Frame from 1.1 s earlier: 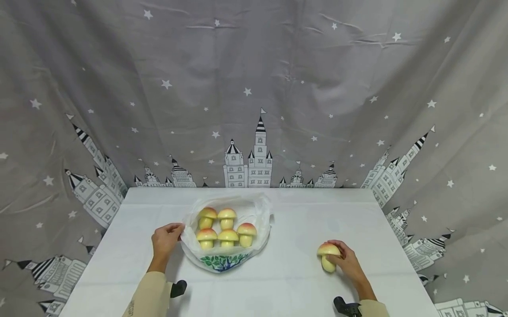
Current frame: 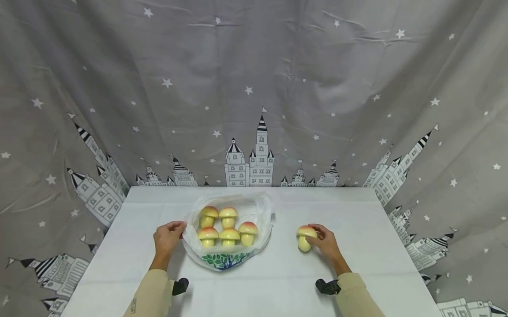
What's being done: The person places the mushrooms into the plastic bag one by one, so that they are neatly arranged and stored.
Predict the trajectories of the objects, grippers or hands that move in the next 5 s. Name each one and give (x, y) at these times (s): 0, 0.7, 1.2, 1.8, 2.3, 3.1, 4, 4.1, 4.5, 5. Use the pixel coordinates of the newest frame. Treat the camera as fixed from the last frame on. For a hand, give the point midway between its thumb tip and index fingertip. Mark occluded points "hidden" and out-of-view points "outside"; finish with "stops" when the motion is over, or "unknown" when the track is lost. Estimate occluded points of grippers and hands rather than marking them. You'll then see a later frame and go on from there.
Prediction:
yellow toy mushroom with a reddish cap: (306, 237) (295, 230) (289, 224) (281, 219) (272, 214) (257, 209) (250, 206) (250, 206) (247, 210) (246, 212)
right hand: (298, 231) (286, 223) (283, 218) (275, 213) (266, 208) (250, 203) (242, 201) (241, 201) (239, 205) (238, 208)

